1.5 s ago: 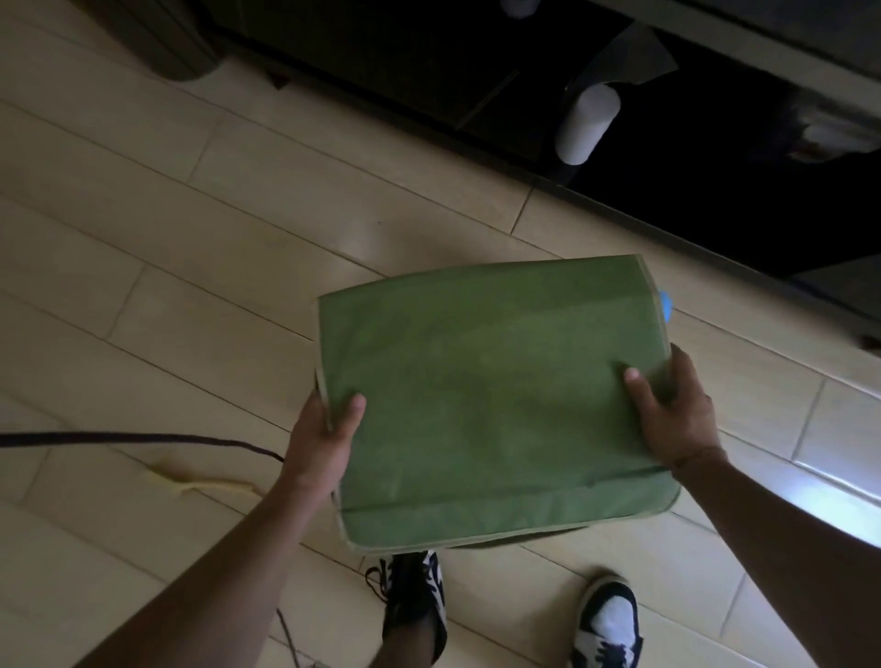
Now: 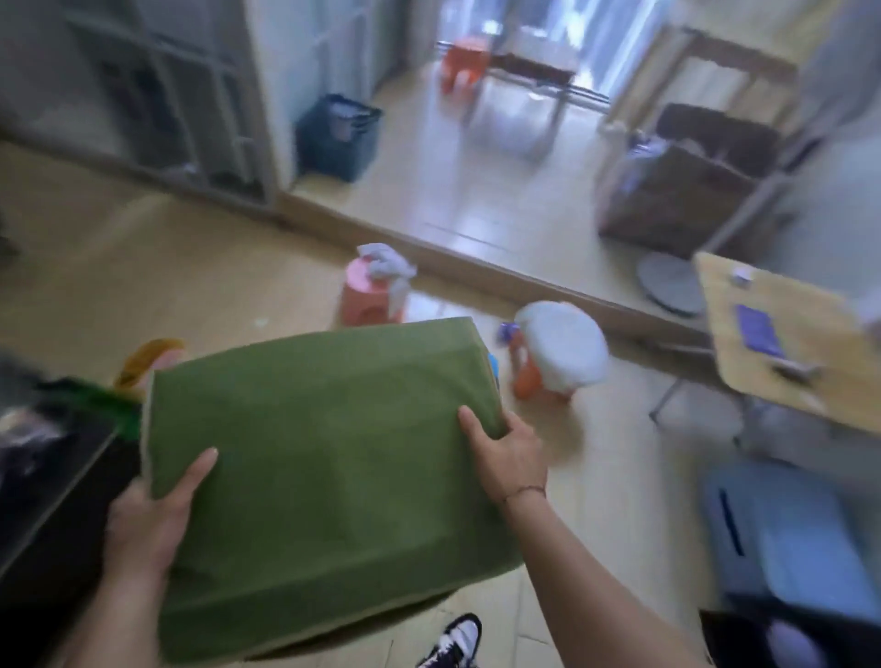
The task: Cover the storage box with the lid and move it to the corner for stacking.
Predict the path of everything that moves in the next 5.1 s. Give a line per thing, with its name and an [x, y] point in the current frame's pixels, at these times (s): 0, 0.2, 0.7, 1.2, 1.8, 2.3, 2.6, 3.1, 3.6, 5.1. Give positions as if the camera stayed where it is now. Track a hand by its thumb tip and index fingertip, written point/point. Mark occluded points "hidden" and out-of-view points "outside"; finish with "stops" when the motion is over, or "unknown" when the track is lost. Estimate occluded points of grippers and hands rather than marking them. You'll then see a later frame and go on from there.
green fabric storage box with lid: [328, 485] [469, 438] [729, 451] outside outside outside [880, 534] outside outside outside
left hand: [208, 455]/[184, 469] [397, 379]/[368, 375] [748, 343]/[688, 340] outside outside outside outside outside outside/[844, 503] [880, 493]/[855, 508]
right hand: [463, 405]/[473, 409] [642, 424]/[637, 436] outside/[879, 522] outside outside outside outside outside outside/[870, 564] outside

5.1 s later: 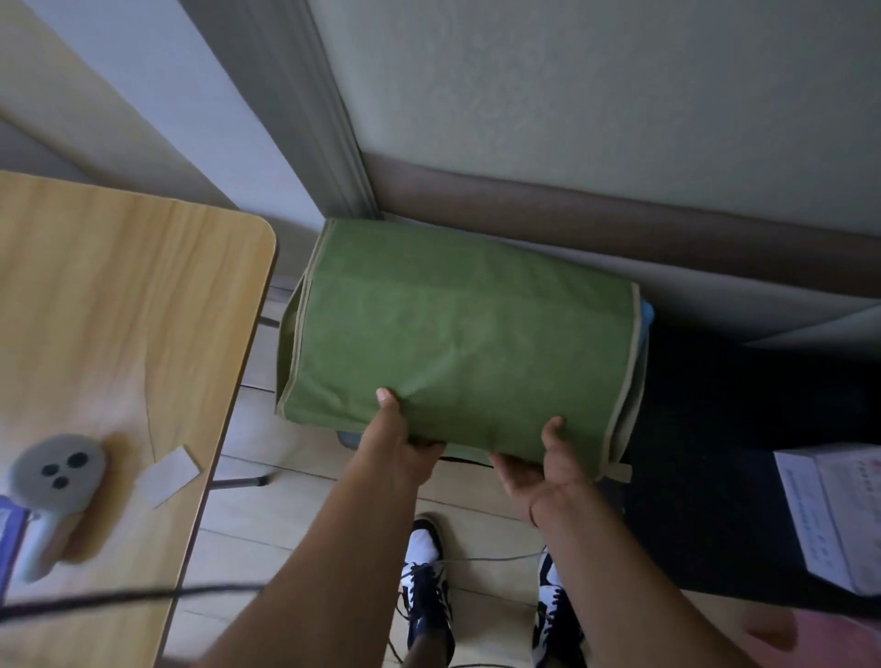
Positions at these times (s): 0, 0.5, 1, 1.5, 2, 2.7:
green fabric storage box with lid: [461, 347] [463, 374] [456, 361] [451, 376] [449, 375] [450, 385]
left hand: [393, 377]/[421, 406] [488, 416]/[455, 336] [498, 364]/[475, 294] [485, 383]/[467, 319] [470, 418]/[458, 334] [403, 493]/[446, 406]
right hand: [543, 403]/[510, 429] [491, 421]/[538, 357] [575, 331]/[609, 288] [517, 374]/[546, 323] [495, 418]/[523, 340] [504, 539]/[481, 445]

